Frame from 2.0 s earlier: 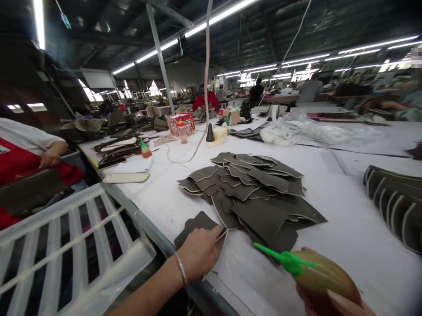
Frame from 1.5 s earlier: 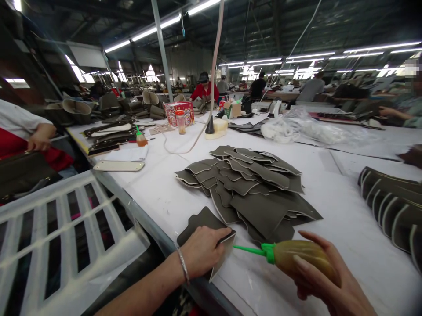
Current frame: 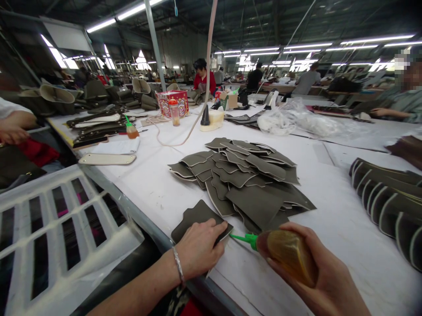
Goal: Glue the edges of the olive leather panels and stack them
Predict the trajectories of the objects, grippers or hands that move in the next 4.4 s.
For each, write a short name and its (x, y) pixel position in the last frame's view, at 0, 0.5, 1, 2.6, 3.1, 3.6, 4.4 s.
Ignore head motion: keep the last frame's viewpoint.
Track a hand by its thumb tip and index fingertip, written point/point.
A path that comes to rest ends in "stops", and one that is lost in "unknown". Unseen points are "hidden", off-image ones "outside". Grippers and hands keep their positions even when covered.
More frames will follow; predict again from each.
amber glue bottle with green nozzle: (286, 253) (288, 249) (285, 258) hidden hidden hidden (285, 269)

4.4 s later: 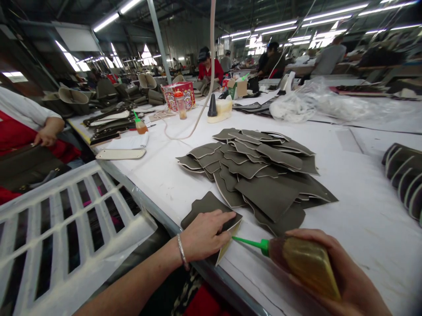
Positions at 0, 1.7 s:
amber glue bottle with green nozzle: (300, 262) (304, 249)
right hand: (289, 268)/(294, 240) (295, 255)/(304, 232)

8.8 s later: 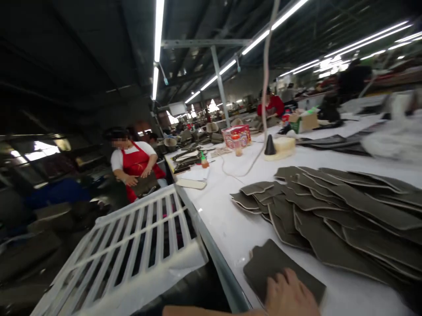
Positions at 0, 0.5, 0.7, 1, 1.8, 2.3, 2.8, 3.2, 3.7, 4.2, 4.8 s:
olive leather panel: (280, 276) (280, 271) (270, 266) (275, 270) stops
left hand: (302, 298)/(296, 280) (307, 313)/(313, 295) (300, 292)/(314, 285) (299, 288)/(322, 287) (300, 290)/(321, 290) (302, 291)/(320, 287) (300, 292)/(316, 283) (301, 293)/(315, 283) (305, 298)/(314, 281) (303, 296)/(314, 281) (303, 295)/(313, 281)

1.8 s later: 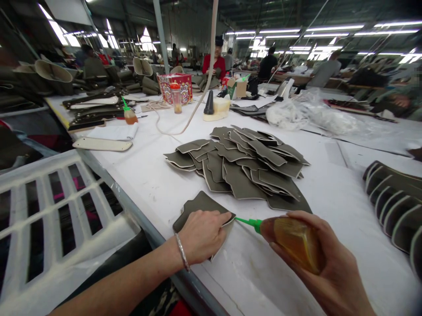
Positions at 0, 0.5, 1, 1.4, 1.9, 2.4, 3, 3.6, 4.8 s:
amber glue bottle with green nozzle: (291, 241) (292, 244) (290, 242) (285, 259) (286, 260) (286, 269) (289, 255) (285, 257) (292, 262)
right hand: (277, 241)/(288, 218) (281, 242)/(289, 219) (279, 244)/(287, 222) (276, 257)/(283, 232) (276, 267)/(281, 238) (279, 264)/(284, 238) (278, 262)/(285, 235) (278, 257)/(283, 233) (284, 261)/(288, 239)

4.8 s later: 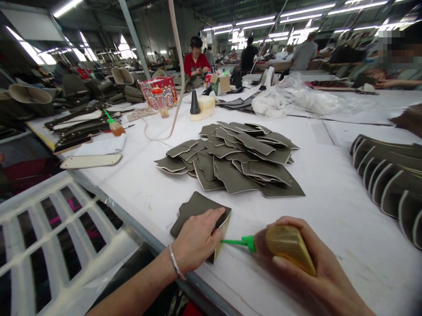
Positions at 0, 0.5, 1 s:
amber glue bottle with green nozzle: (284, 248) (283, 267) (357, 270)
left hand: (217, 228)/(226, 211) (220, 227)/(226, 210) (191, 213)/(187, 201)
right hand: (275, 248)/(279, 225) (274, 266)/(277, 239) (379, 256)/(329, 240)

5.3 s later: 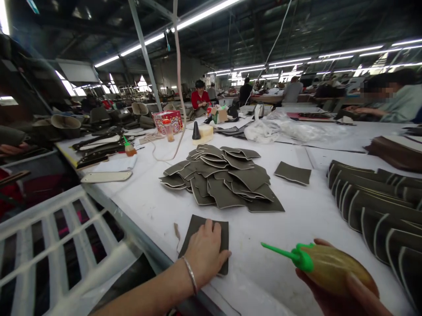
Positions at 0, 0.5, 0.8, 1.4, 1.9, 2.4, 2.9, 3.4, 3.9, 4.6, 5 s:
amber glue bottle with green nozzle: hidden hidden (307, 261) (282, 248) (261, 236) (259, 231) (260, 233) (254, 243) (249, 258) (248, 262) (250, 258)
olive leather panel: (206, 241) (200, 230) (201, 227) (199, 225) (198, 222) (198, 222) (199, 223) stops
left hand: (226, 250)/(219, 231) (206, 246)/(213, 240) (215, 244)/(214, 233) (214, 239)/(215, 232) (211, 232)/(220, 226) (212, 234)/(219, 228) (211, 235)/(220, 227) (210, 234)/(219, 225) (209, 234)/(220, 221) stops

